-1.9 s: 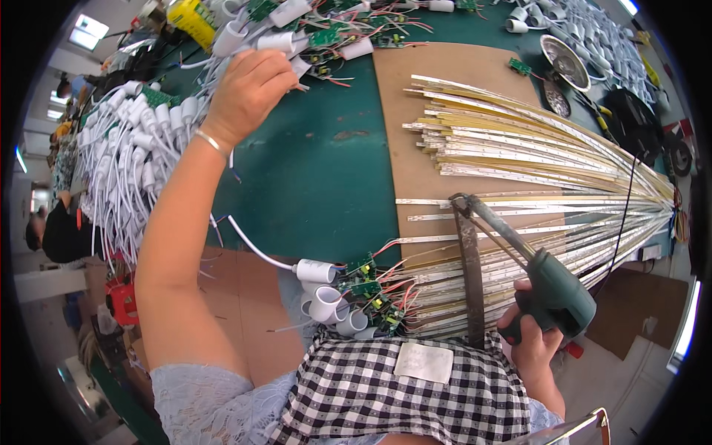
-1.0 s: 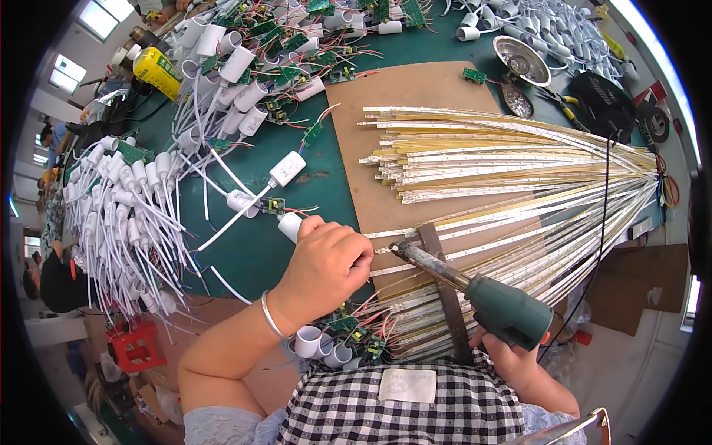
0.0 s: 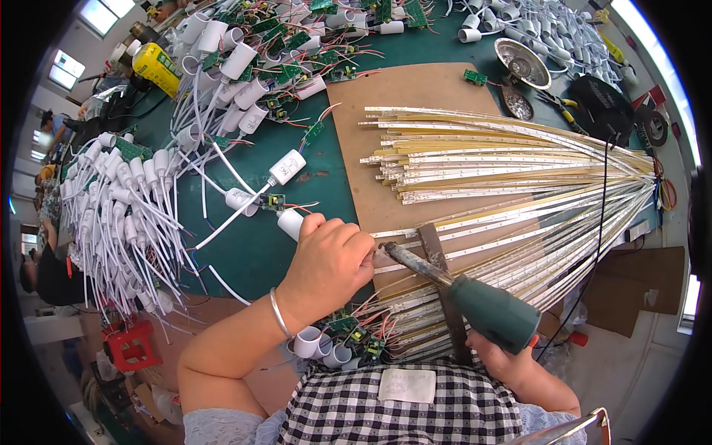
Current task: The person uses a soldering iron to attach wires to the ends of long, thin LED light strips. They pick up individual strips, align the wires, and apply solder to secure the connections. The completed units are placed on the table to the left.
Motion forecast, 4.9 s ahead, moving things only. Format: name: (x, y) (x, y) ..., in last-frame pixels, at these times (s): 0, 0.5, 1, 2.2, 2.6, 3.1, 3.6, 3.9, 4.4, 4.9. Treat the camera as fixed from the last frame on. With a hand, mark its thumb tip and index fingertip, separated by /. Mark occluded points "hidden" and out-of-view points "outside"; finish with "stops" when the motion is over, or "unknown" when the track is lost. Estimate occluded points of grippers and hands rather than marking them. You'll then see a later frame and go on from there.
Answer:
green soldering gun: (485, 305) (494, 306) (495, 305) (495, 304) (490, 304) (484, 304) (493, 302) (499, 302) (498, 303) (506, 299)
left hand: (362, 257)/(361, 258) (362, 256)/(361, 258) (361, 257)/(362, 256) (366, 257)/(366, 253) (371, 252)/(367, 252) (371, 250)/(368, 249) (370, 251)/(369, 249) (368, 253)/(368, 250) (367, 252)/(369, 248) (349, 286)/(362, 277)
right hand: (470, 340)/(469, 320) (473, 343)/(473, 323) (478, 337)/(477, 320) (479, 339)/(477, 317) (475, 338)/(473, 316) (469, 337)/(468, 317) (473, 336)/(473, 315) (478, 336)/(480, 313) (482, 337)/(483, 311) (493, 333)/(493, 297)

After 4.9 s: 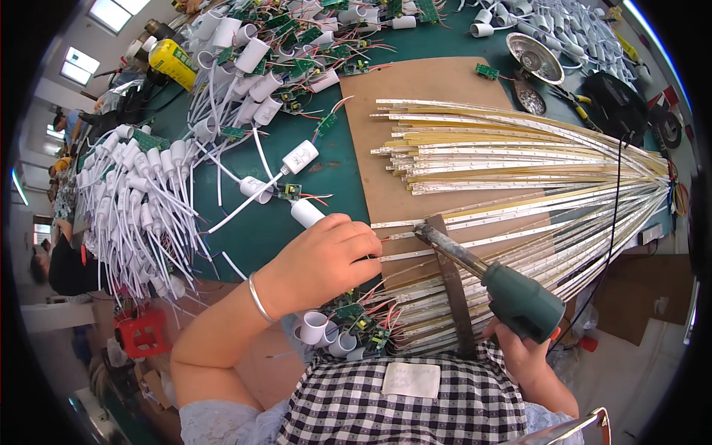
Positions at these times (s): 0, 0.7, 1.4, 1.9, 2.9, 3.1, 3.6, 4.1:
green soldering gun: (515, 296) (521, 297) (505, 301) (491, 303) (505, 298) (513, 297) (534, 289) (538, 283)
left hand: (359, 274)/(371, 265) (372, 252)/(374, 243) (376, 244)/(374, 244) (374, 247)/(372, 247) (371, 246)/(367, 247) (372, 244)/(370, 246) (376, 242)/(374, 244) (338, 102)/(331, 97)
right hand: (500, 331)/(502, 293) (501, 333)/(507, 291) (486, 334)/(486, 311) (474, 337)/(474, 320) (485, 329)/(486, 307) (493, 328)/(495, 302) (510, 322)/(515, 282) (513, 316)/(522, 274)

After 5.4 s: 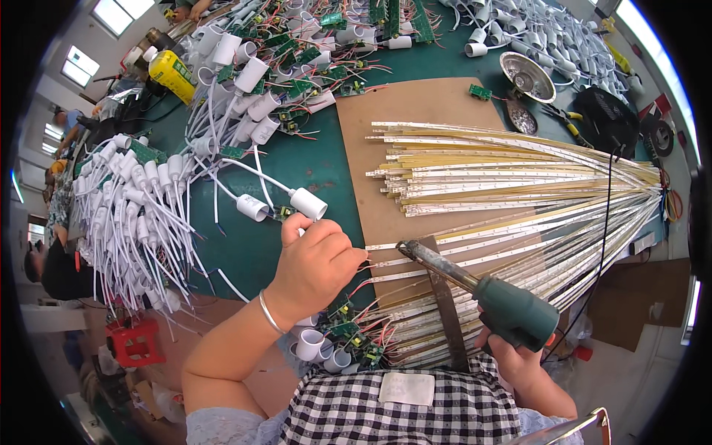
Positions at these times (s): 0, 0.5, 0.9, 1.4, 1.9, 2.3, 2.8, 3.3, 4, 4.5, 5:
green soldering gun: (507, 307) (480, 298) (473, 298) (473, 298) (473, 299) (492, 300) (489, 303) (491, 302) (478, 303) (474, 304) (502, 305)
right hand: (489, 341)/(492, 302) (466, 335)/(467, 319) (462, 335)/(462, 319) (462, 338)/(461, 322) (460, 340)/(460, 322) (475, 338)/(473, 319) (475, 341)/(473, 320) (477, 338)/(475, 315) (464, 339)/(463, 322) (461, 340)/(459, 321) (485, 335)/(483, 300)

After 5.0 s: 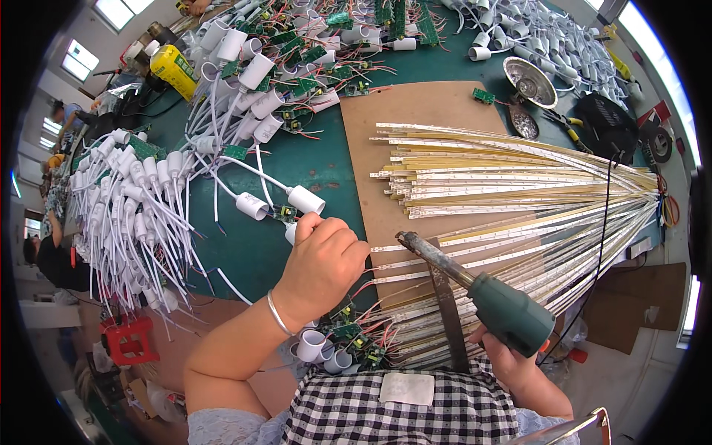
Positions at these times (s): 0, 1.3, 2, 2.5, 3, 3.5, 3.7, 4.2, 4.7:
green soldering gun: (502, 307) (532, 298) (539, 304) (540, 303) (544, 296) (558, 288) (556, 289) (560, 286) (562, 276)
white socket with cord and circuit board: (291, 234) (291, 234) (301, 260) (294, 282) (288, 302) (288, 302) (288, 302) hidden hidden
white socket with cord and circuit board: (306, 201) (312, 204) (306, 248) (293, 293) (297, 282) stops
white socket with cord and circuit board: (251, 206) (251, 206) (251, 206) (251, 206) (232, 214) (213, 197) (250, 196) (337, 196) (330, 231)
left hand: (356, 262)/(364, 253) (302, 208)/(322, 194) (320, 265)/(316, 233) (320, 294)/(315, 274) (226, 258)/(241, 245) (199, 188)/(206, 189) (376, 219)/(378, 206) (409, 219)/(412, 214) (404, 263)/(432, 246)
right hand: (485, 336)/(484, 302) (510, 325)/(511, 291) (512, 336)/(517, 295) (514, 335)/(516, 298) (518, 326)/(517, 293) (530, 321)/(538, 282) (529, 324)/(537, 285) (532, 320)/(540, 282) (534, 314)/(542, 275)

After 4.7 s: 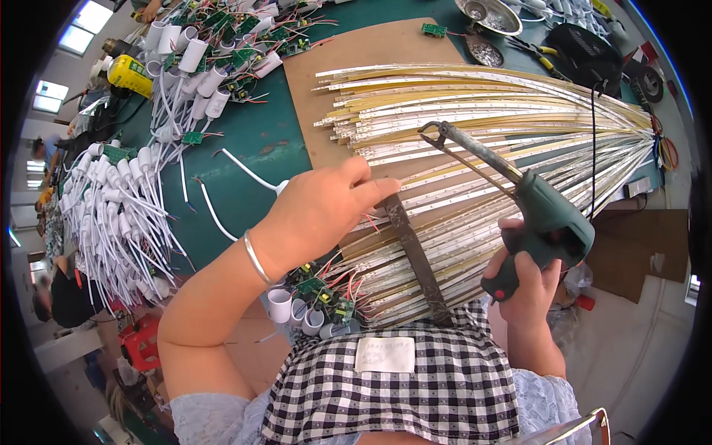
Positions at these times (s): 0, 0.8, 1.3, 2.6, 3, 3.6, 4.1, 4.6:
green soldering gun: (546, 211) (560, 207) (522, 231) (490, 256) (488, 255) (482, 261) stops
white socket with cord and circuit board: (285, 189) (305, 150) (269, 203) (266, 212) (267, 218) stops
flat rusty metal bar: (417, 256) (430, 247) stops
left hand: (363, 210)/(388, 188) (389, 181)/(405, 156) (359, 206)/(354, 199) (354, 208)/(352, 206) stops
right hand: (518, 256)/(523, 211) (533, 248)/(540, 210) (499, 272)/(502, 223) (480, 293)/(476, 253) (478, 294)/(474, 252) (466, 297)/(465, 276) stops

